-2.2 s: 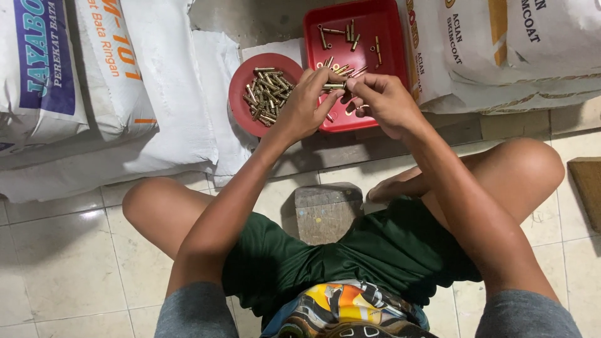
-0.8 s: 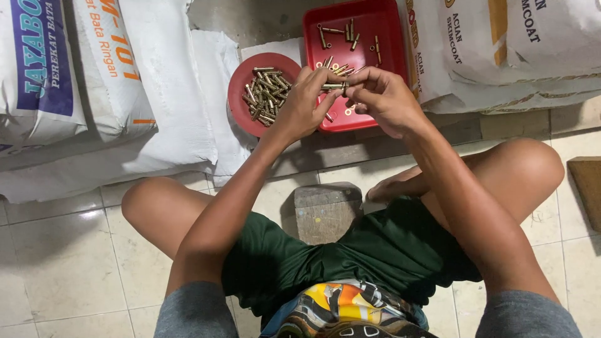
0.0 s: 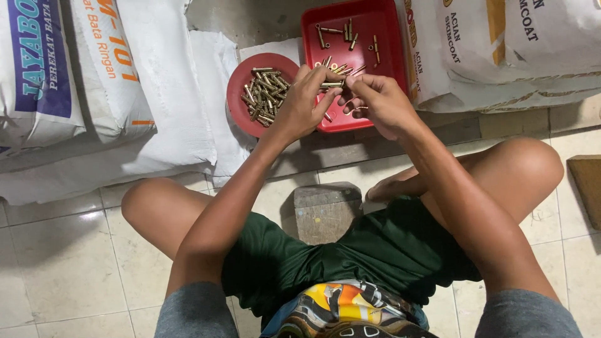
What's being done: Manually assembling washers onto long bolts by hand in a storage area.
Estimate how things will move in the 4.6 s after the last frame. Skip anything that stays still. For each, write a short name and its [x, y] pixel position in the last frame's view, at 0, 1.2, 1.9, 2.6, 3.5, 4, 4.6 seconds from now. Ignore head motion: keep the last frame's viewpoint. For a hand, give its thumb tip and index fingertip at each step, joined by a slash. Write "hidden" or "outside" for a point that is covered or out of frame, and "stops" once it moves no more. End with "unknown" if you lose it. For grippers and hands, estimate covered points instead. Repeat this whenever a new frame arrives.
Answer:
brass anchor bolt: [332, 84] [333, 85] [329, 84] [327, 84] [334, 75] [344, 73] [366, 60]
left hand: [339, 92]/[338, 83] [342, 91]/[341, 80] [340, 88]/[336, 81] [343, 84]/[342, 85] [326, 74]/[338, 72] [331, 77]/[339, 70] [335, 77]/[335, 47]
right hand: [346, 81]/[343, 92] [345, 88]/[346, 79] [344, 88]/[347, 81] [344, 87]/[341, 76] [360, 71]/[356, 59] [359, 72]/[355, 74] [391, 50]/[389, 70]

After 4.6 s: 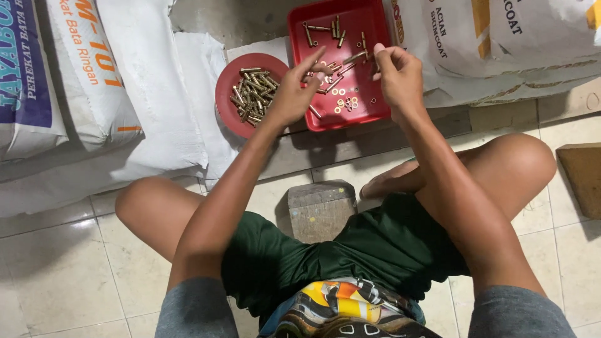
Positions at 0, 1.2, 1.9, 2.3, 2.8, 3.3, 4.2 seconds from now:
brass anchor bolt: [354, 57] [339, 54] stops
brass anchor bolt: hidden hidden [272, 89] [297, 68] [317, 87] [322, 80] [323, 71]
left hand: [323, 75]/[322, 45] [270, 124]/[266, 109] [273, 90]/[275, 86] [294, 69]/[305, 60] [323, 89]/[325, 81] [323, 81]/[325, 76] [315, 75]/[320, 66]
right hand: [378, 46]/[377, 67] [283, 110]/[277, 106] [281, 85]/[280, 86] [308, 77]/[310, 74] [331, 76]/[331, 82] [332, 80]/[331, 73] [337, 65]/[334, 69]

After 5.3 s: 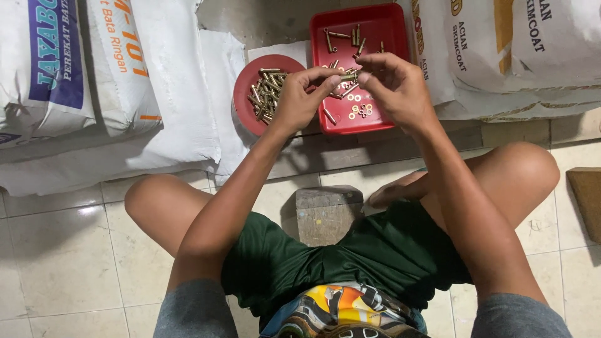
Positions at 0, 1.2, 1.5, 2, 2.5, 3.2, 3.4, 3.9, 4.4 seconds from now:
brass anchor bolt: [345, 77] [336, 80] [338, 80] [331, 82] [329, 84] [335, 83] [333, 84] [330, 82] [336, 82]
left hand: [339, 78]/[345, 72] [345, 83]/[344, 78] [347, 85]/[346, 79] [345, 82]/[340, 81] [345, 80]/[345, 82] [341, 76]/[348, 85] [342, 77]/[347, 85] [344, 81]/[345, 75] [335, 81]/[339, 76]
right hand: [360, 78]/[357, 61] [349, 87]/[350, 74] [352, 81]/[352, 83] [349, 85]/[350, 80] [355, 80]/[350, 59] [345, 87]/[348, 75] [351, 87]/[349, 72] [347, 86]/[345, 81] [350, 86]/[348, 74]

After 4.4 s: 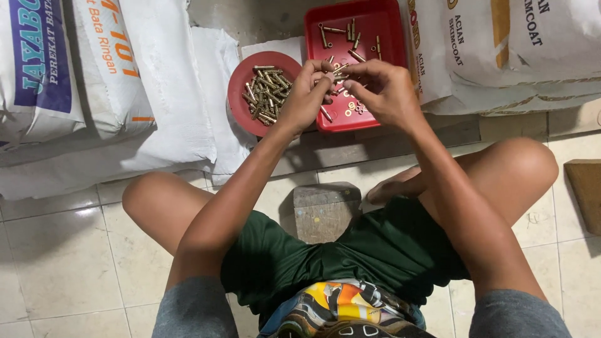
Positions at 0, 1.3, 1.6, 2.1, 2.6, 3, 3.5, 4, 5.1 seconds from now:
brass anchor bolt: [332, 79] [325, 103] stops
brass anchor bolt: hidden hidden hidden hidden hidden [298, 93] [333, 63] [342, 78] [344, 70]
left hand: [330, 78]/[334, 72] [287, 63]/[290, 51] [287, 102]/[287, 95] [280, 122]/[282, 109] [282, 120]/[282, 112] [290, 97]/[290, 91] [328, 66]/[334, 60] [341, 80]/[344, 77] [341, 72]/[345, 68]
right hand: [345, 83]/[343, 71] [366, 51]/[362, 42] [304, 106]/[294, 97] [296, 113]/[292, 110] [296, 110]/[294, 107] [303, 94]/[299, 87] [353, 64]/[348, 65] [355, 82]/[355, 71] [360, 64]/[356, 72]

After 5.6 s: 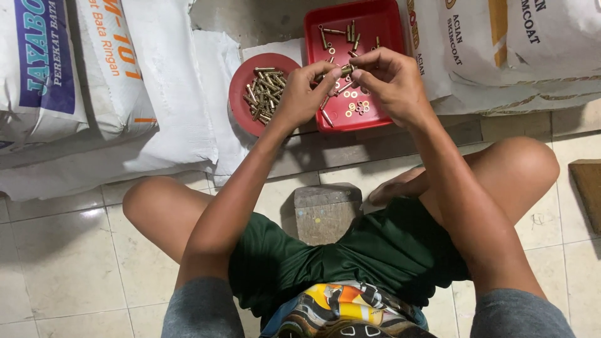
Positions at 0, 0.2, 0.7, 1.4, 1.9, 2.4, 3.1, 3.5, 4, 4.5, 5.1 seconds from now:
brass anchor bolt: [342, 71] [339, 75] [336, 72] [337, 71] [337, 71] [337, 69] [336, 70] [329, 72] [324, 72] [325, 72] [339, 70]
left hand: [340, 72]/[346, 73] [339, 69]/[333, 94] [347, 77]/[346, 73] [347, 77]/[346, 71] [345, 77]/[344, 69] [345, 76]/[344, 68] [345, 76]/[343, 69] [342, 74]/[341, 71] [342, 69]/[340, 69] [337, 69]/[338, 66] [334, 69]/[343, 65]
right hand: [353, 74]/[352, 64] [346, 82]/[350, 73] [351, 66]/[355, 85] [351, 74]/[348, 78] [352, 70]/[347, 73] [357, 64]/[358, 84] [348, 78]/[350, 68] [350, 73]/[343, 66] [344, 79]/[342, 57] [351, 69]/[348, 66] [359, 66]/[357, 51]

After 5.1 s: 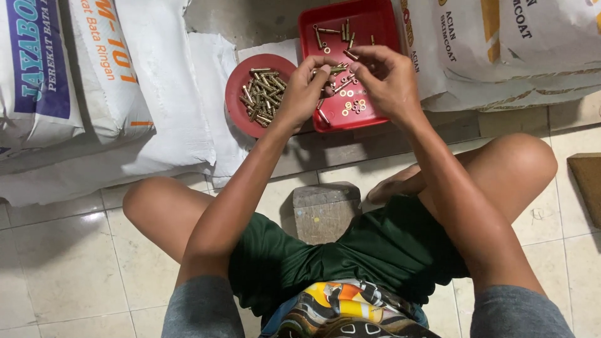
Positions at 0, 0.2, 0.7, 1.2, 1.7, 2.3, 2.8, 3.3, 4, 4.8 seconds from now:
brass anchor bolt: [332, 69] [338, 71] [355, 86] [347, 85] [340, 91] [340, 91] hidden hidden hidden hidden
brass anchor bolt: hidden hidden hidden hidden hidden [282, 106] [310, 79] [331, 80] [325, 85] [327, 86]
left hand: [328, 68]/[337, 65] [329, 68]/[336, 65] [328, 92]/[332, 93] [305, 93]/[312, 89] [273, 122]/[272, 112] [271, 108]/[277, 104] [316, 81]/[325, 92] [329, 85]/[331, 86] [324, 79]/[334, 90] [328, 78]/[326, 96]
right hand: [352, 66]/[350, 50] [338, 77]/[338, 70] [360, 87]/[355, 98] [355, 84]/[355, 79] [288, 110]/[283, 110] [292, 106]/[289, 102] [316, 91]/[314, 81] [339, 73]/[341, 85] [330, 89]/[327, 73] [334, 89]/[331, 79]

